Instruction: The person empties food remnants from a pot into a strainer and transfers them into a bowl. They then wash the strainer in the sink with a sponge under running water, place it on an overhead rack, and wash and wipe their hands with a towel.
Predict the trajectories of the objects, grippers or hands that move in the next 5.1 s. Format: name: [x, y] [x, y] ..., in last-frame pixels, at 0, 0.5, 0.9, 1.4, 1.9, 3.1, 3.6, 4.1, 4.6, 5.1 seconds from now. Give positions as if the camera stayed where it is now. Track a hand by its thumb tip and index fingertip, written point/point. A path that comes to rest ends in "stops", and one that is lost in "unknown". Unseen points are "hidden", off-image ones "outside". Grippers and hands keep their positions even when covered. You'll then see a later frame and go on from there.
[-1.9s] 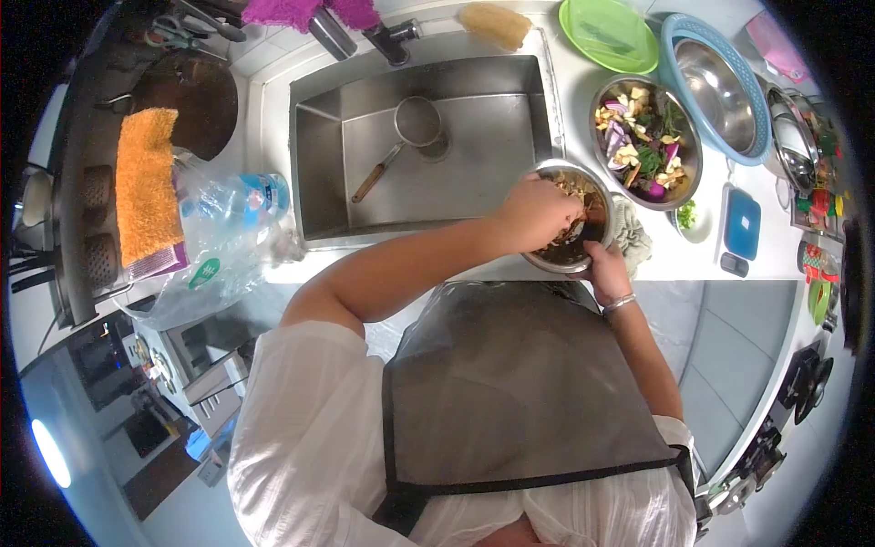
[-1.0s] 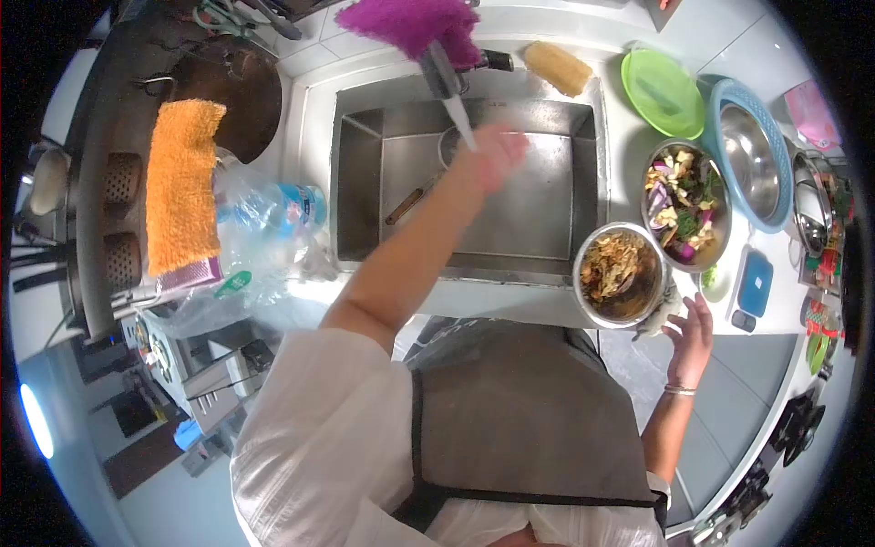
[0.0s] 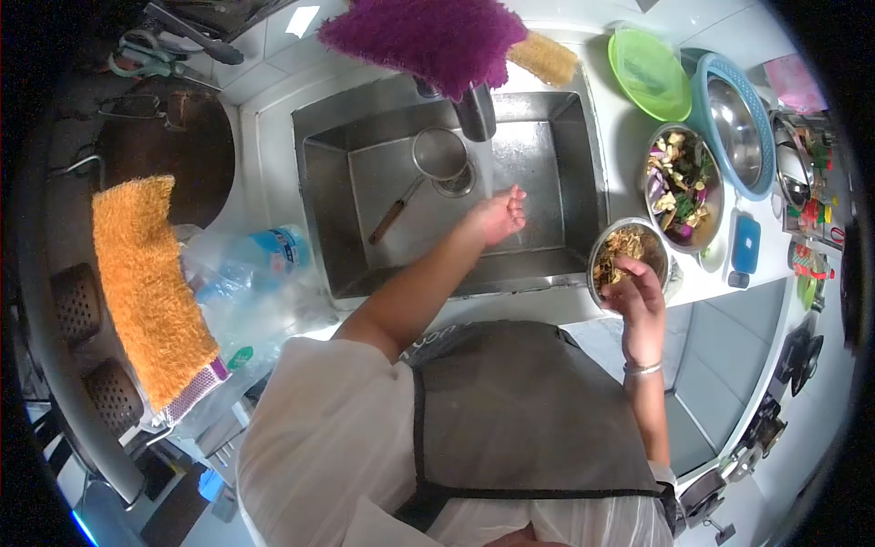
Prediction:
yellow loofah sponge: [544, 59] [544, 59] [539, 73] [501, 113] [360, 215] [253, 288] [316, 303] [400, 207] [434, 164] [475, 195]
left hand: [512, 185]/[522, 194] [495, 163]/[536, 169] [497, 173]/[500, 189] [435, 189]/[429, 188] [271, 230]/[214, 262] [234, 307]/[214, 284] [290, 256]/[312, 219] [389, 197]/[420, 175] [425, 181]/[464, 173] [438, 204]/[445, 200]
right hand: [627, 280]/[622, 262] [575, 111]/[572, 96] [536, 78]/[546, 51] [508, 107]/[504, 95] [367, 207]/[349, 186] [273, 297]/[248, 276] [328, 320]/[299, 273] [413, 220]/[395, 192] [439, 179]/[442, 151] [470, 194]/[477, 181]

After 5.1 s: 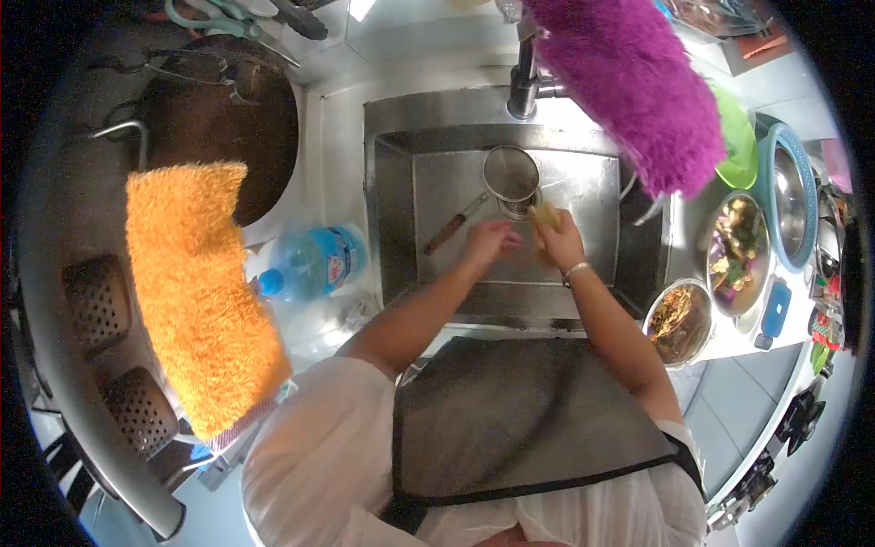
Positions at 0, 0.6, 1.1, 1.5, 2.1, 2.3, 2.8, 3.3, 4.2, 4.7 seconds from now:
mesh strainer with wooden handle: [496, 186] [525, 186] [576, 208] [588, 203] [595, 201] [595, 200] [605, 217] [598, 202] [614, 208] [618, 209]
yellow loofah sponge: [545, 226] [558, 241] [550, 249] [565, 248] [581, 231] [586, 253] [584, 252] [587, 271] [587, 264] [591, 253]
left hand: [506, 228]/[512, 224] [507, 235]/[504, 227] [546, 268]/[547, 246] [548, 272]/[544, 233] [550, 277]/[550, 239] [545, 277]/[545, 241] [551, 298]/[555, 256] [546, 277]/[548, 239] [540, 296]/[557, 238] [544, 301]/[561, 243]
right hand: [541, 224]/[549, 211] [557, 242]/[565, 228] [560, 263]/[557, 240] [582, 255]/[576, 230] [585, 244]/[594, 217] [590, 251]/[585, 226] [588, 266]/[592, 242] [598, 254]/[580, 240] [589, 277]/[587, 253] [597, 266]/[602, 232]

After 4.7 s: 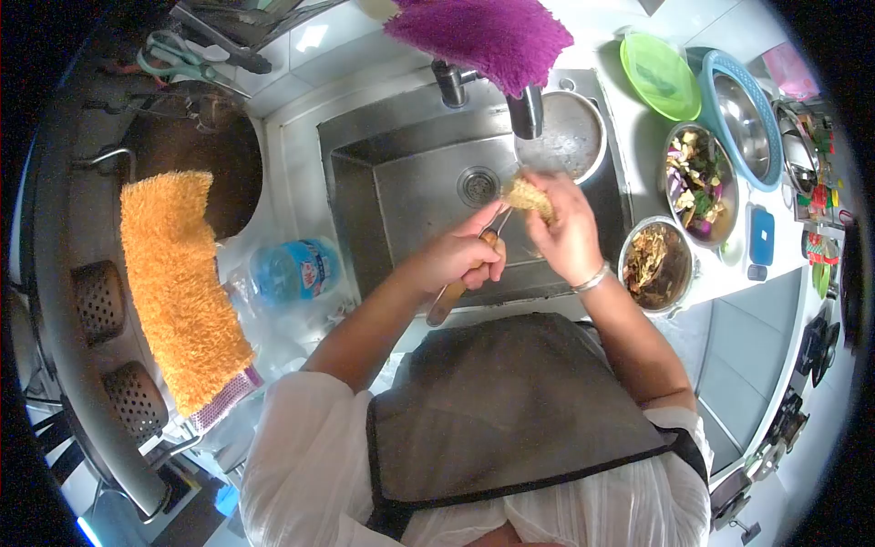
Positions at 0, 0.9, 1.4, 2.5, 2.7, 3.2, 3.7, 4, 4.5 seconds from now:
mesh strainer with wooden handle: [550, 157] [542, 158] [532, 155] [525, 156] [525, 157] [532, 141] [530, 163] [525, 166] [521, 160]
yellow loofah sponge: [528, 200] [517, 204] [524, 190] [543, 217] [544, 220] [529, 228] [521, 213] [519, 213] [536, 183]
left hand: [496, 257]/[504, 203] [498, 254]/[508, 209] [490, 252]/[503, 208] [497, 237]/[484, 226] [505, 243]/[490, 237] [512, 239]/[508, 234] [507, 248]/[508, 218] [499, 249]/[500, 219] [496, 251]/[500, 223]
right hand: [539, 212]/[532, 177] [527, 213]/[520, 191] [526, 198]/[528, 174] [546, 203]/[545, 185] [542, 208]/[539, 190] [540, 213]/[526, 198] [529, 223]/[527, 197] [523, 224]/[527, 199] [543, 197]/[545, 168]

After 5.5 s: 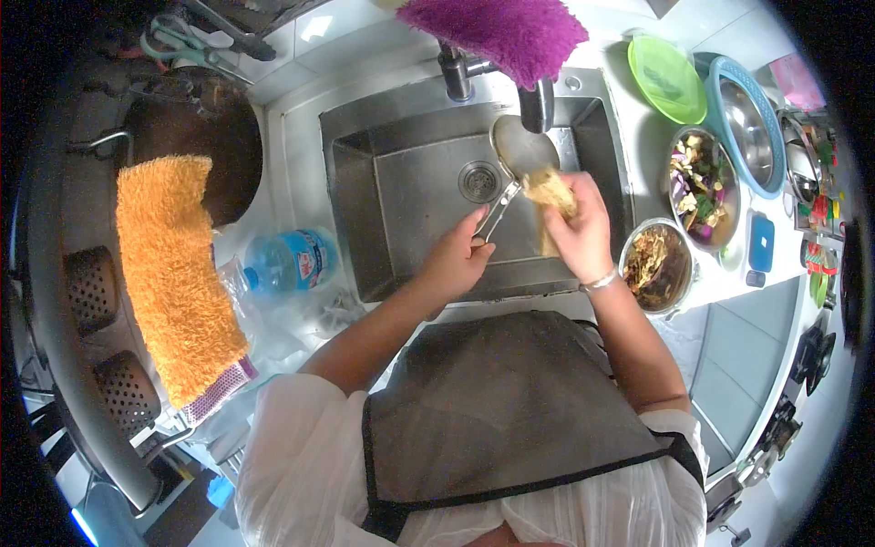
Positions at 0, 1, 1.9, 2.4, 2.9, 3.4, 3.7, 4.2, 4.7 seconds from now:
mesh strainer with wooden handle: [520, 165] [521, 175] [522, 179] [512, 183] [497, 192] [487, 200] [492, 195] [510, 212] [503, 215]
yellow loofah sponge: [550, 198] [504, 206] [507, 215] [555, 186] [528, 181] [514, 203] [517, 180] [534, 181] [524, 174]
left hand: [492, 247]/[486, 210] [474, 257]/[492, 216] [478, 256]/[502, 218] [472, 252]/[494, 219] [474, 253]/[475, 227] [466, 257]/[476, 233] [470, 253]/[478, 229] [498, 272]/[503, 247] [493, 276]/[499, 248]
right hand: [547, 210]/[552, 185] [507, 214]/[510, 198] [518, 226]/[513, 205] [552, 178]/[554, 165] [520, 184]/[528, 167] [518, 201]/[517, 188] [530, 187]/[522, 170] [527, 189]/[526, 174] [520, 185]/[525, 167]

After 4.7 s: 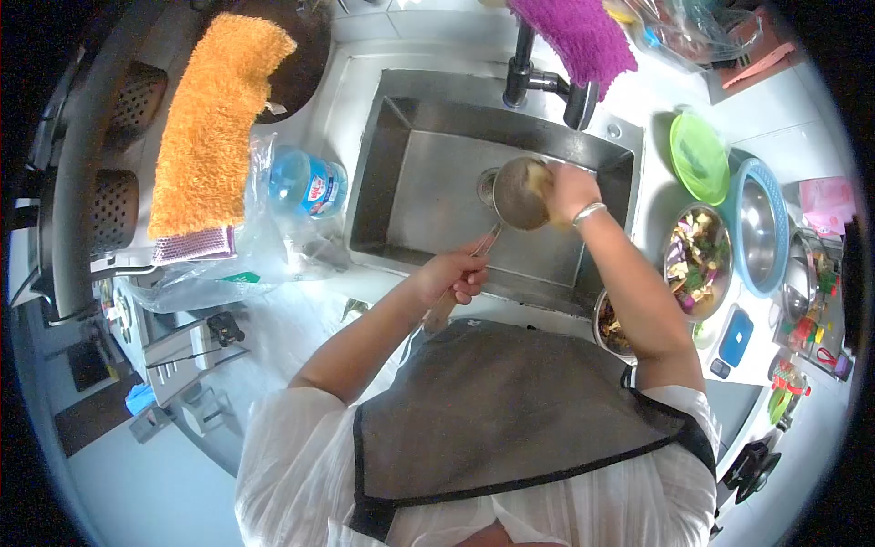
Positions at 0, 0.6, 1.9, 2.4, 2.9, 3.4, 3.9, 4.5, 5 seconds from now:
mesh strainer with wooden handle: [513, 209] [510, 203] [497, 218] [509, 215] [491, 195] [516, 180] [519, 222] stops
yellow loofah sponge: [543, 186] [543, 186] [484, 188] [512, 150] [545, 176] [524, 113] [531, 216] [512, 179] [523, 170]
left hand: [484, 258]/[498, 238] [482, 250]/[495, 233] [470, 260]/[464, 254] [460, 262]/[457, 250] [453, 260]/[446, 251] [497, 236]/[488, 229] [493, 263]/[485, 257] [481, 269]/[474, 256] [482, 266]/[477, 253]
right hand: [536, 193]/[546, 180] [544, 194]/[551, 182] [501, 199]/[494, 177] [522, 160]/[517, 136] [545, 166]/[552, 155] [532, 110]/[530, 89] [534, 213]/[539, 193] [517, 181]/[516, 165] [522, 177]/[523, 164]

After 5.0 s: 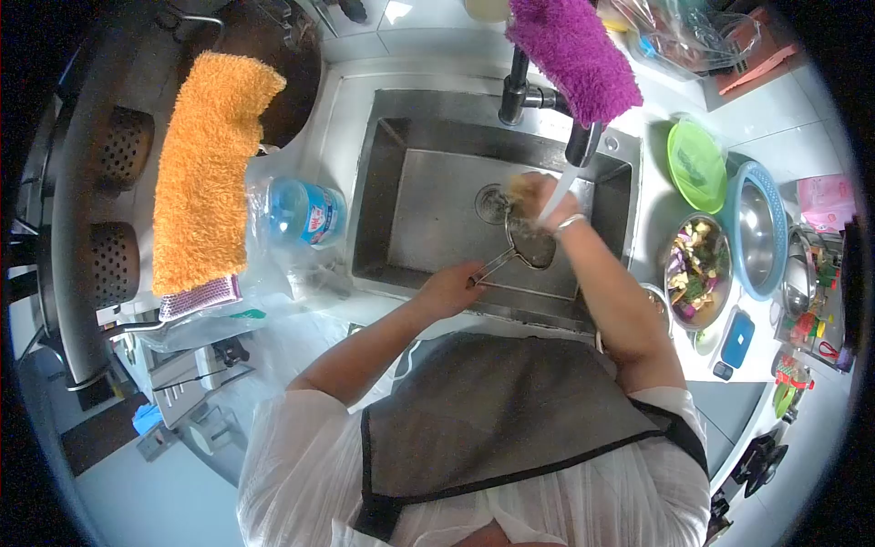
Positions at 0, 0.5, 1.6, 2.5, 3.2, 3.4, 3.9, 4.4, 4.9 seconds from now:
mesh strainer with wooden handle: [524, 245] [531, 208] [555, 210] [513, 228] [517, 227] [531, 242] [516, 237] stops
yellow loofah sponge: [522, 190] [538, 203] [591, 199] [534, 238] [521, 224] [534, 192] [538, 223] [547, 238] [547, 240]
left hand: [485, 290]/[479, 277] [522, 252]/[519, 245] [546, 216]/[551, 222] [511, 258]/[510, 258] [501, 257]/[513, 257] [506, 266]/[518, 264] [500, 275]/[507, 265] [499, 270]/[507, 265] [498, 268]/[506, 263]
right hand: [521, 197]/[521, 184] [544, 217]/[540, 199] [594, 187]/[596, 178] [533, 236]/[535, 220] [535, 235]/[526, 212] [540, 209]/[535, 184] [537, 237]/[539, 227] [536, 222]/[537, 214] [541, 241]/[539, 231]

